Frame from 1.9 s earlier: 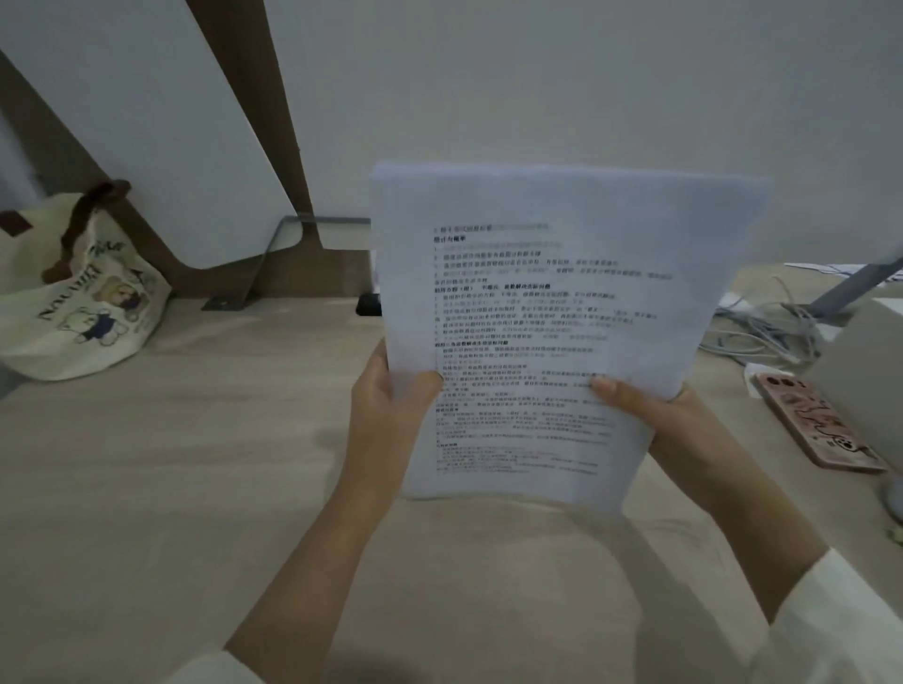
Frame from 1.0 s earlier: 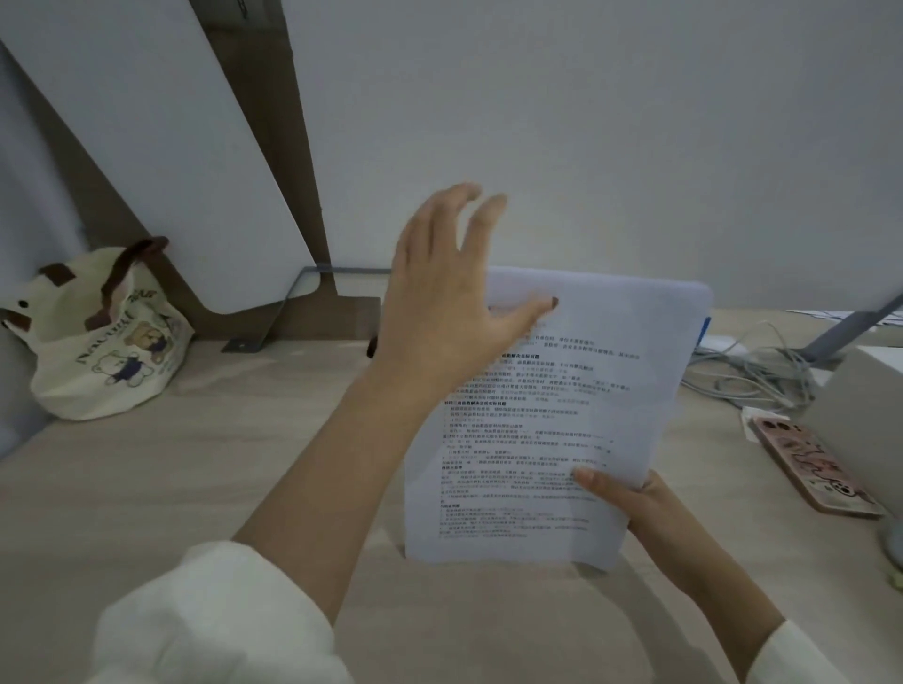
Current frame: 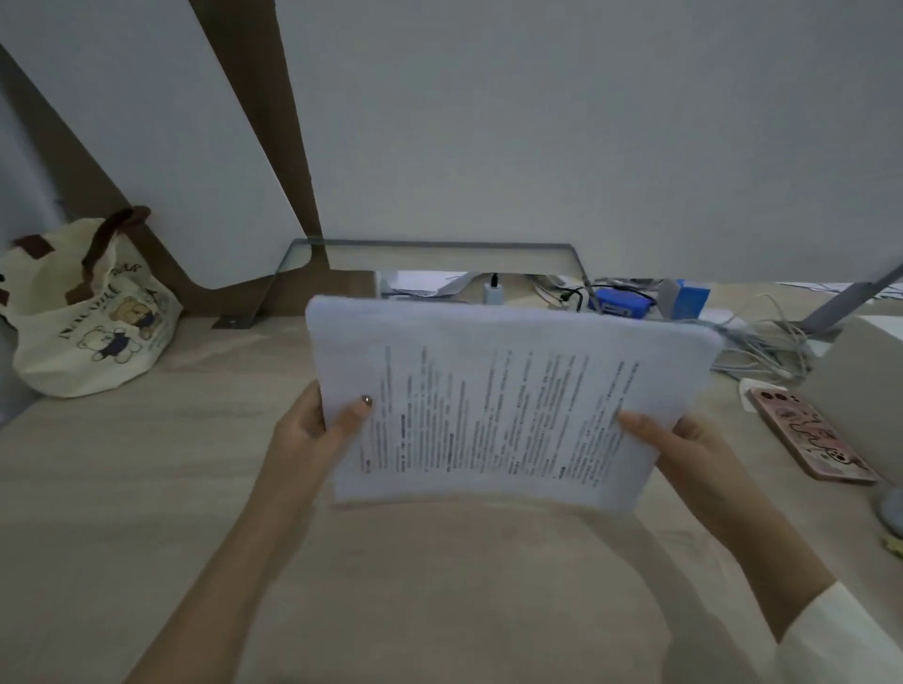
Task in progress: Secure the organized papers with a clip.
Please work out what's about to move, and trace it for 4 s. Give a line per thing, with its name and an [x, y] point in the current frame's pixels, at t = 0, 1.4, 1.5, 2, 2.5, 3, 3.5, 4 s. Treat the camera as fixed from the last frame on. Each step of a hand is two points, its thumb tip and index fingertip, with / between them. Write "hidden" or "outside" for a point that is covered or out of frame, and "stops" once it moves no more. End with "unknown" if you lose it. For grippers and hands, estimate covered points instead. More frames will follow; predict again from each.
stack of printed papers: [501, 409] [517, 416] [518, 411] [500, 343] [499, 365] [502, 379] [493, 462] [512, 462]
left hand: [365, 394]/[366, 378] [530, 354]/[521, 348] [516, 347]/[515, 342] [415, 330]/[421, 310] [410, 404]/[413, 382] [413, 447]/[419, 437] [432, 475]/[434, 478] [457, 496]/[478, 480]
right hand: [632, 428]/[604, 401] [644, 444]/[606, 418] [638, 426]/[610, 409] [590, 376]/[567, 347] [573, 413]/[555, 391] [561, 471]/[546, 458] [585, 492]/[569, 501] [604, 507]/[583, 511]

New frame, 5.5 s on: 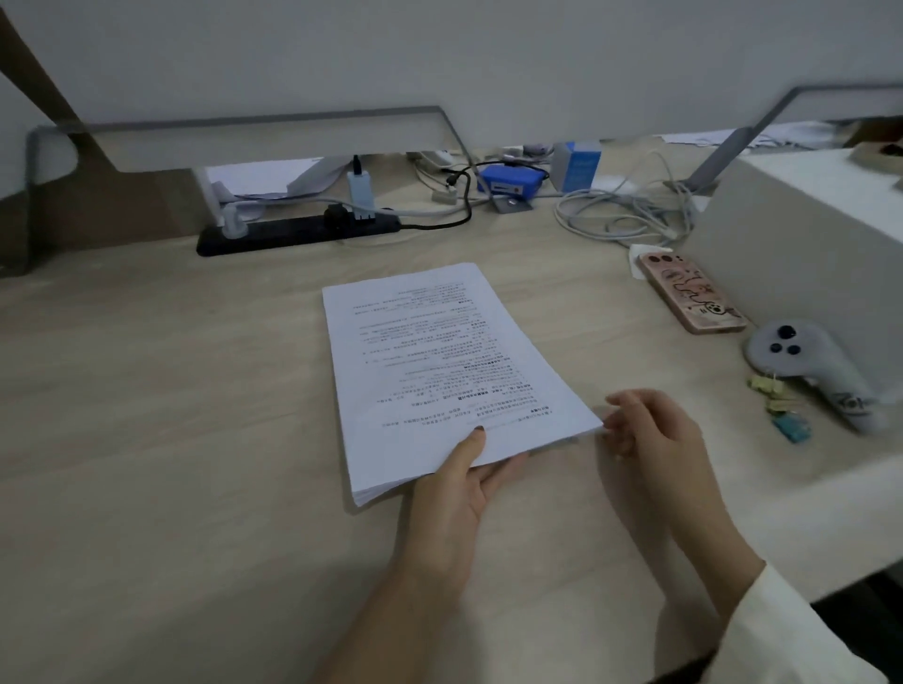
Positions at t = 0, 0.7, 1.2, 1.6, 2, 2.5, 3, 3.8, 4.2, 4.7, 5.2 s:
stack of printed papers: [435, 374] [460, 358] [447, 358] [403, 362] [398, 362] stops
yellow binder clip: [765, 384] [728, 366] [645, 375] [571, 383] [564, 388] [554, 396] [554, 396] [554, 396] [554, 396] [560, 402] [486, 454]
left hand: [486, 427]/[471, 383] [507, 415]/[487, 372] [488, 413]/[471, 374] [436, 421]/[417, 374] [433, 415]/[412, 371] [431, 413]/[413, 371] [432, 411]/[416, 370] [442, 405]/[426, 367] [446, 404]/[427, 366] [445, 406]/[427, 364] [446, 400]/[450, 374]
right hand: [622, 395]/[601, 401] [716, 406]/[722, 382] [658, 384]/[653, 369] [562, 385]/[554, 367] [549, 383]/[566, 387] [556, 351]/[546, 344] [496, 410]/[482, 367] [496, 414]/[483, 383] [538, 350]/[520, 344] [535, 375]/[559, 381] [492, 440]/[494, 441]

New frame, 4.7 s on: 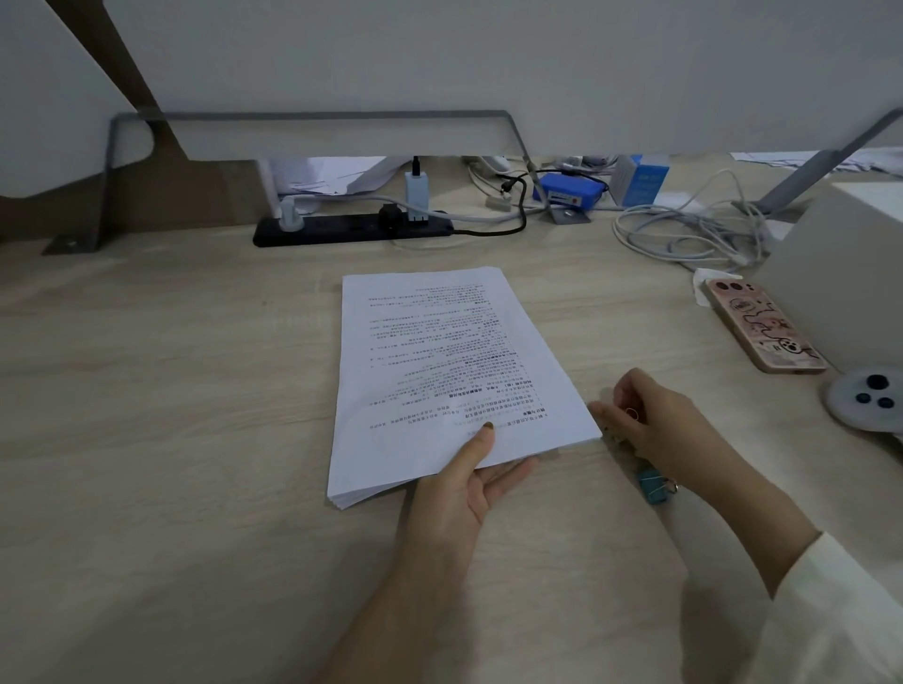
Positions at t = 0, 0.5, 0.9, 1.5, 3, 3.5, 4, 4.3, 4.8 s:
yellow binder clip: [615, 434] [541, 488] [486, 516] [508, 489] [573, 454] [593, 443] stops
left hand: [497, 428]/[481, 382] [498, 422]/[502, 393] [498, 422]/[512, 412] [508, 424]/[514, 399] [511, 431]/[511, 401] [512, 433]/[507, 401] [515, 435]/[508, 403] [513, 434]/[502, 402] [516, 436]/[510, 405]
right hand: [589, 402]/[615, 412] [548, 473]/[553, 476] [479, 501]/[504, 504] [516, 468]/[509, 510] [567, 462]/[584, 521] [584, 449]/[595, 506] [584, 444]/[594, 501] [658, 447]/[662, 483] [643, 464]/[675, 513]

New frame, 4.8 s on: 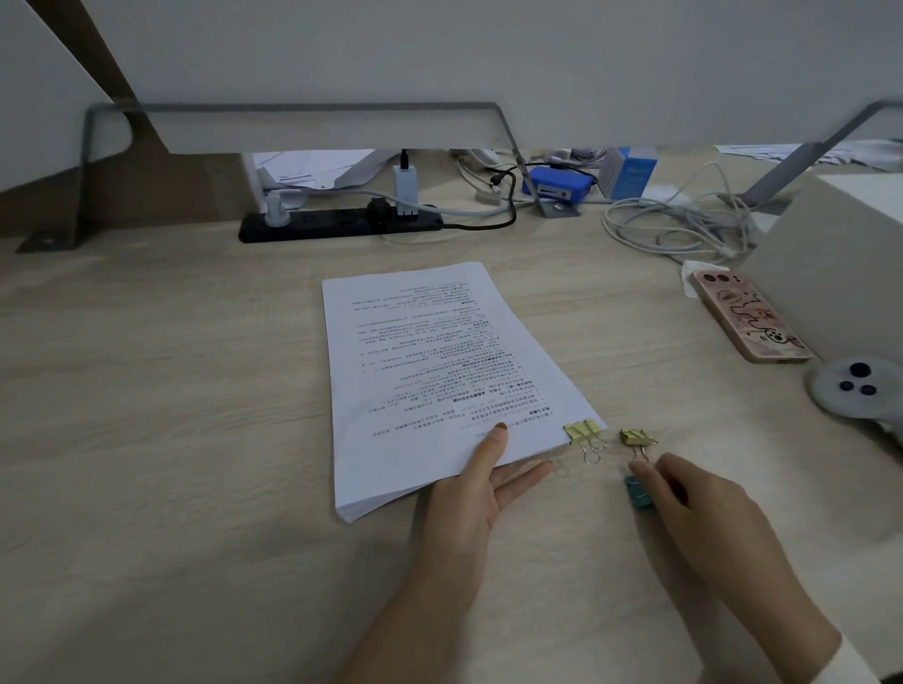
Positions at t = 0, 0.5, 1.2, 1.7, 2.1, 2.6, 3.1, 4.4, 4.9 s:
stack of printed papers: [437, 378] [433, 378] [434, 376] [431, 379] [434, 376] [441, 375] [451, 384] stops
yellow binder clip: [581, 432] [579, 432] [580, 429] [582, 432] [594, 435] [594, 436] [594, 457] [597, 457] [604, 477]
teal binder clip: [638, 491] [517, 492] [529, 478] [528, 416] [548, 412] [520, 432] [525, 442] [617, 410] [658, 432]
left hand: [509, 429]/[503, 399] [506, 427]/[510, 396] [507, 433]/[520, 408] [501, 433]/[510, 414] [464, 441]/[456, 405] [473, 449]/[477, 424] [416, 402]/[397, 343] [514, 495]/[478, 462] [451, 499]/[503, 446]
right hand: [635, 455]/[667, 503] [517, 478]/[539, 521] [541, 450]/[551, 541] [544, 413]/[500, 453] [567, 396]/[531, 455] [539, 418]/[489, 471] [534, 415]/[521, 480] [618, 390]/[602, 442] [670, 409]/[641, 472]

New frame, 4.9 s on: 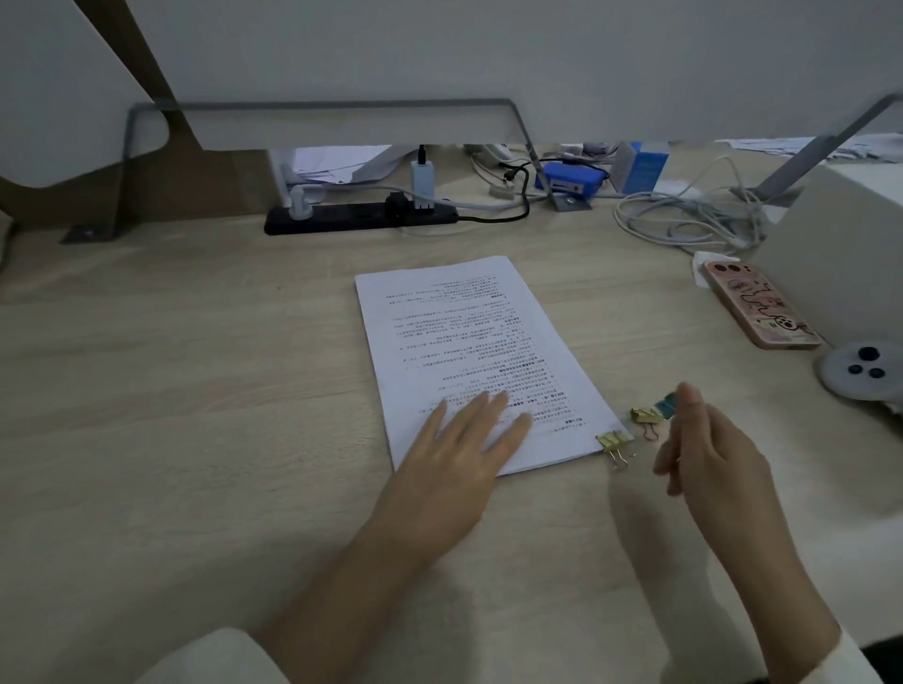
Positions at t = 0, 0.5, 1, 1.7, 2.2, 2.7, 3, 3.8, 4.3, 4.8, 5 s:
teal binder clip: [667, 405] [567, 442] [548, 460] [545, 465] [539, 461] [539, 464] [539, 464] [542, 474] stops
left hand: [470, 472]/[518, 422] [483, 464]/[530, 443] [497, 466]/[547, 427] [507, 465]/[519, 443] [508, 472]/[525, 449] [538, 466]/[547, 423] [443, 470]/[481, 446] [512, 517]/[514, 448] [506, 496]/[519, 453] [507, 477]/[518, 459] [526, 477]/[537, 443]
right hand: [679, 381]/[651, 443] [578, 420]/[564, 503] [551, 425]/[557, 509] [556, 456]/[580, 515] [553, 448]/[574, 507] [553, 436]/[563, 504] [550, 434]/[567, 501] [581, 475]/[570, 457] [660, 413]/[644, 403] [661, 402]/[678, 424] [698, 396]/[686, 413]

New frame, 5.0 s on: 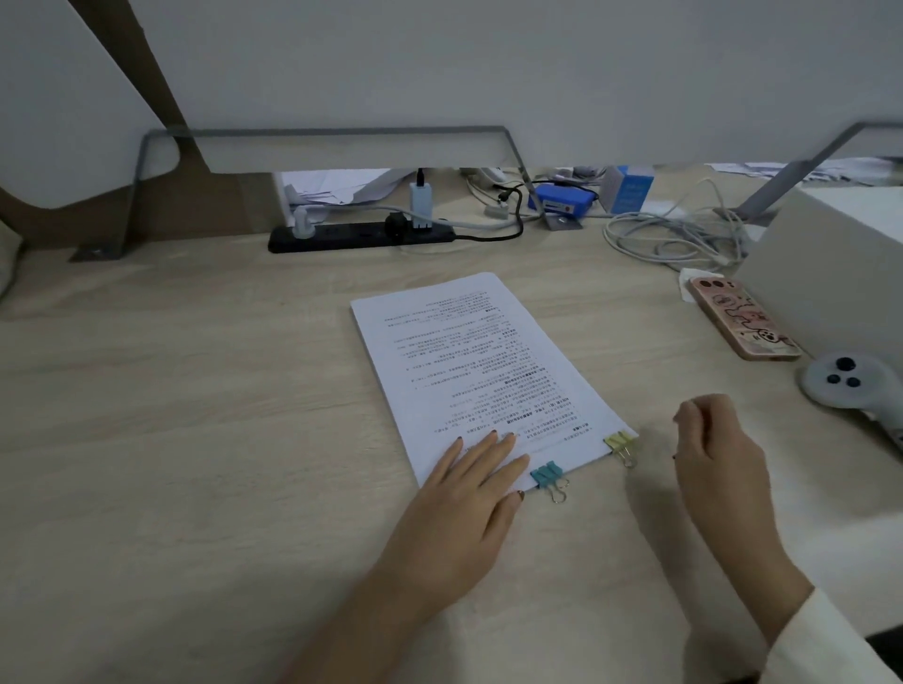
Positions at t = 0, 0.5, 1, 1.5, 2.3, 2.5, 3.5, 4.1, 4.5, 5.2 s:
teal binder clip: [546, 474] [546, 474] [546, 474] [546, 474] [539, 459] [547, 450] [562, 449] [562, 456] [561, 456] [567, 462]
yellow binder clip: hidden hidden [472, 485] [571, 443] [557, 462] [549, 468] [529, 500] [522, 495] [513, 497] [491, 502]
left hand: [524, 482]/[533, 451] [500, 471]/[527, 521] [454, 457]/[470, 502] [404, 466]/[419, 457] [473, 455]/[478, 430] [481, 433]/[483, 405] [477, 455]/[488, 433] [477, 462]/[485, 445] [473, 460]/[484, 442] [479, 469]/[491, 456]
right hand: [685, 404]/[675, 421] [481, 453]/[475, 444] [473, 473]/[507, 540] [578, 440]/[557, 488] [564, 456]/[550, 527] [541, 478]/[511, 519] [520, 502]/[533, 561] [514, 500]/[541, 563] [506, 503]/[531, 562] [485, 504]/[509, 565]

